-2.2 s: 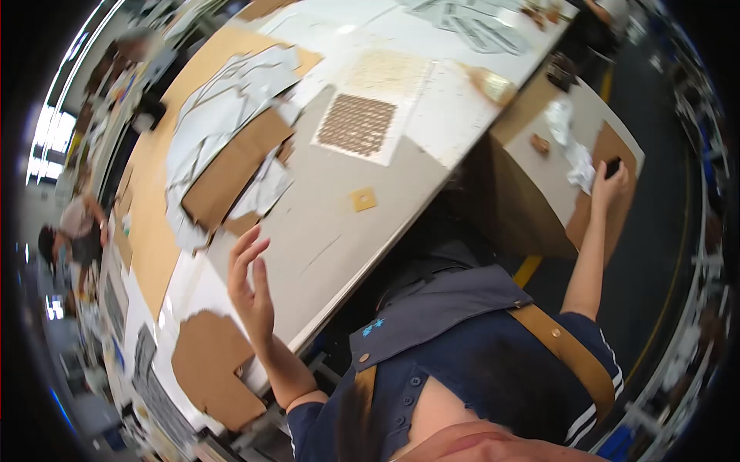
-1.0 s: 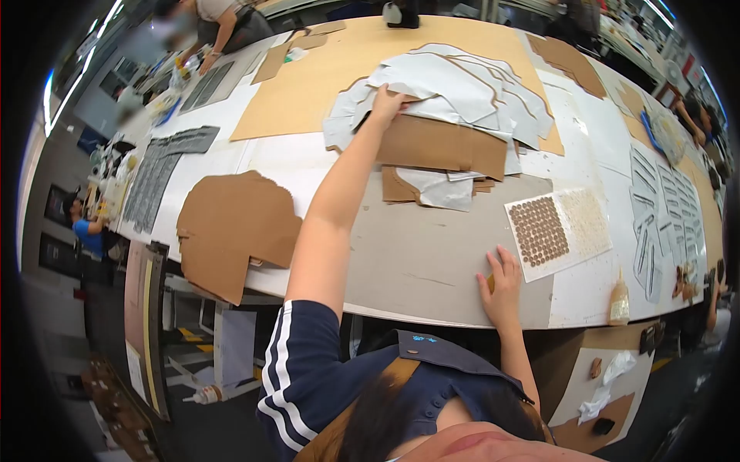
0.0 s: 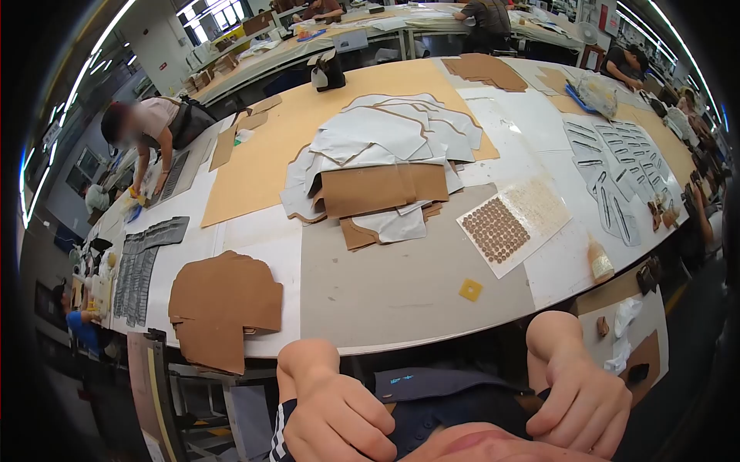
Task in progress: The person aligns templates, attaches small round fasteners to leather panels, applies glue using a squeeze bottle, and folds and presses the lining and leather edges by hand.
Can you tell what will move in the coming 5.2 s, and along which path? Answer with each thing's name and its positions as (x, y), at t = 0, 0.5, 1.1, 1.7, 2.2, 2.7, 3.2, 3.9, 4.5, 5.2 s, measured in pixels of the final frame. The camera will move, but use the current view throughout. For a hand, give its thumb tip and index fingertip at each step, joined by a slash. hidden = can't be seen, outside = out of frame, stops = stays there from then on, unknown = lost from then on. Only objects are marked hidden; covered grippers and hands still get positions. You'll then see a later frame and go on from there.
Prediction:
brown leather panel with white lining: (368, 135) (368, 135) (368, 135) (368, 135) (368, 135) (368, 135) (368, 135) (368, 135) (371, 137) (360, 237)
left hand: outside outside outside outside/(464, 437) (361, 458)/(437, 423) (368, 440)/(431, 414) (364, 444)/(415, 424) (338, 164)/(339, 157) (335, 153)/(338, 154) (394, 288)/(393, 281)
right hand: outside (614, 445)/(611, 433) (547, 432)/(550, 437) (539, 441)/(530, 425) (470, 458)/(488, 443) (447, 431)/(461, 419) (463, 394)/(466, 402) (464, 293)/(465, 278) stops

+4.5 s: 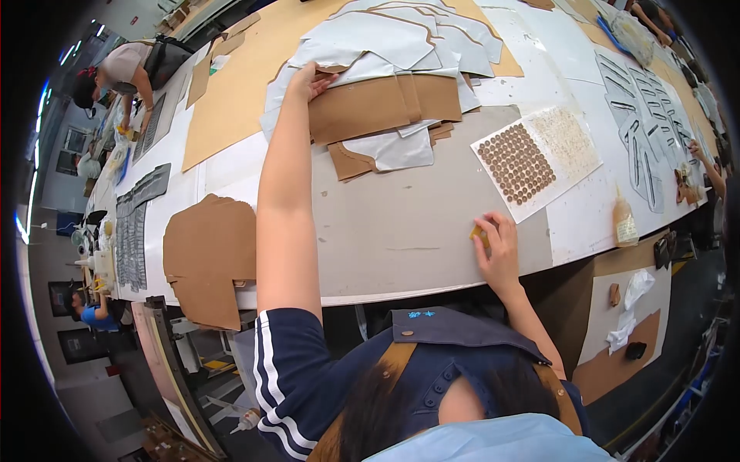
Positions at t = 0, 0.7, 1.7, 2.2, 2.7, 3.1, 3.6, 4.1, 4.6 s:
brown leather panel with white lining: (364, 44) (350, 171) (389, 212) (395, 210) stops
yellow square template: (479, 234) (478, 236) (472, 241) (468, 244) (468, 238) (400, 254) (378, 239) stops
left hand: (320, 66)/(325, 67) (393, 236)/(392, 225) (410, 270)/(443, 274) (406, 289)/(413, 277) (402, 264)/(406, 243) (375, 249)/(381, 230) (376, 252)/(384, 234) stops
right hand: (478, 238)/(479, 221) (475, 241)/(479, 221) (423, 229)/(417, 225) (443, 165)/(442, 152) (478, 242)/(485, 216) (417, 258)/(414, 222) (397, 244)/(389, 213) stops

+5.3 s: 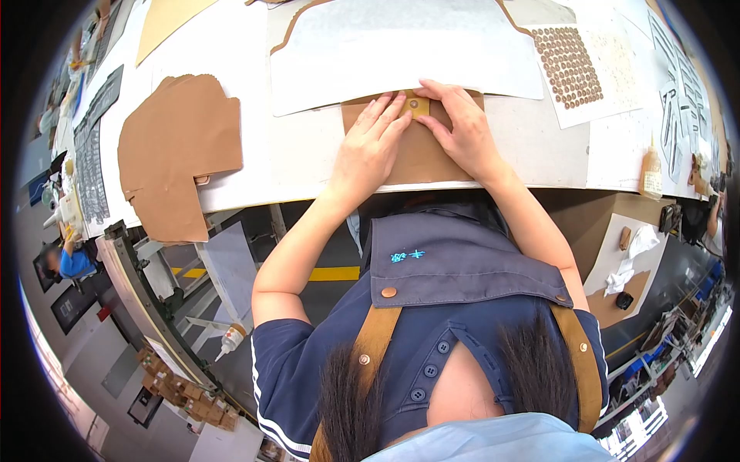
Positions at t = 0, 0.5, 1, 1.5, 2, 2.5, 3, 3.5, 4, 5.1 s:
small round fastener: hidden hidden hidden hidden hidden (585, 112) (540, 125) (461, 123) (463, 126) (413, 104)
right hand: (425, 117)/(424, 80) (426, 120)/(422, 87) (572, 111)/(574, 107) (572, 113)/(575, 111) (570, 112)/(573, 109) (586, 113)/(586, 109) (543, 129)/(546, 124) (467, 125)/(473, 125) (468, 122)/(472, 118) (418, 100)/(419, 95)

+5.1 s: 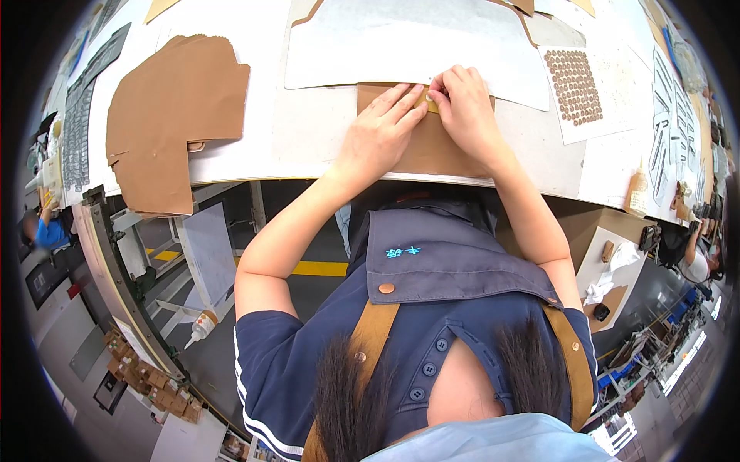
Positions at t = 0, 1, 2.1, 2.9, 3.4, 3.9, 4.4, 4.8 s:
yellow square template: hidden (428, 97) (547, 137) stops
glue squeeze bottle: (637, 192) (637, 192) (651, 208) (474, 67) (455, 56) (443, 55) stops
right hand: (434, 94)/(437, 89) (435, 108)/(436, 95) (649, 219)/(646, 217) (514, 58)/(494, 44) (475, 48)/(477, 28) (456, 48)/(463, 25) (453, 51)/(463, 24) (447, 53)/(459, 23)

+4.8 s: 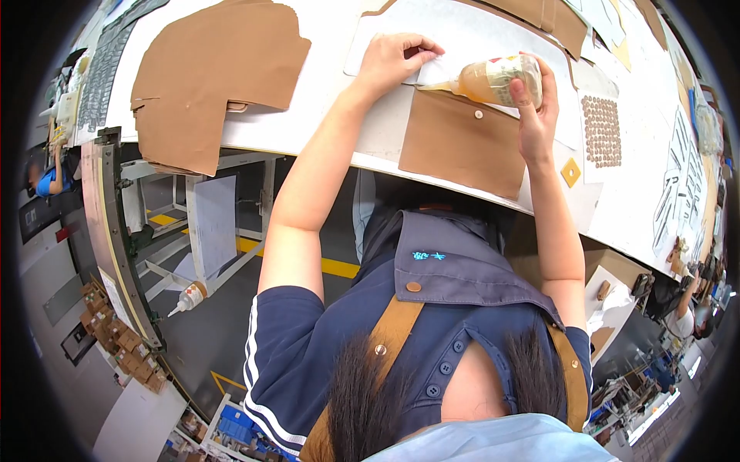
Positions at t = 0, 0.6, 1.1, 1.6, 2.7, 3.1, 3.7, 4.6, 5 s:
glue squeeze bottle: (497, 81) (495, 80) (486, 106) (486, 148) (603, 152) (595, 170) (591, 222) (552, 252) (523, 242)
left hand: (432, 56)/(437, 51) (432, 56)/(437, 51) (433, 56)/(436, 51) (433, 56)/(434, 50) (442, 59)/(453, 40) (441, 58)/(453, 43) (441, 58)/(450, 42) stops
right hand: (512, 80)/(523, 56) (512, 80)/(521, 54) (504, 100)/(510, 72) (515, 137)/(507, 101) (615, 149)/(616, 133) (609, 161)/(609, 144) (611, 232)/(603, 207) (548, 265)/(570, 251) (507, 257)/(546, 236)

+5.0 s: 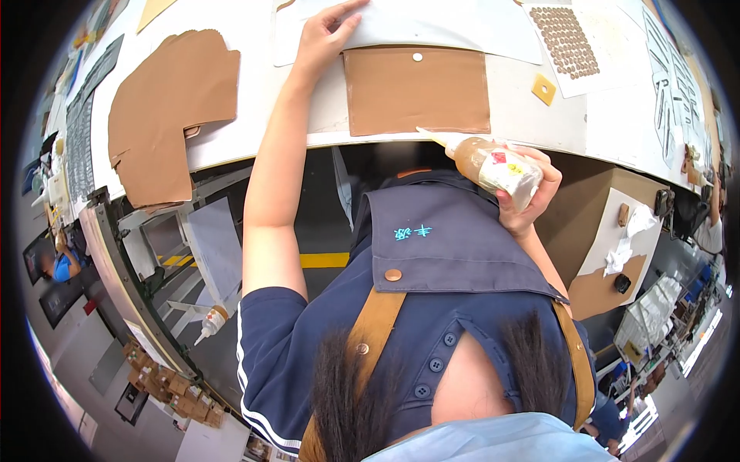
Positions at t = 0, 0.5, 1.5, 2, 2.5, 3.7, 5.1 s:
glue squeeze bottle: (493, 167) (436, 156) (509, 174) (459, 150) (618, 144) stops
left hand: (356, 20)/(363, 3) (357, 21)/(362, 4) (356, 20)/(363, 6) (357, 20)/(363, 7) (358, 20)/outside outside outside
right hand: (489, 193)/(530, 160) (429, 185)/(468, 139) (514, 194)/(541, 173) (483, 166)/(492, 127) (633, 166)/(627, 160) outside outside

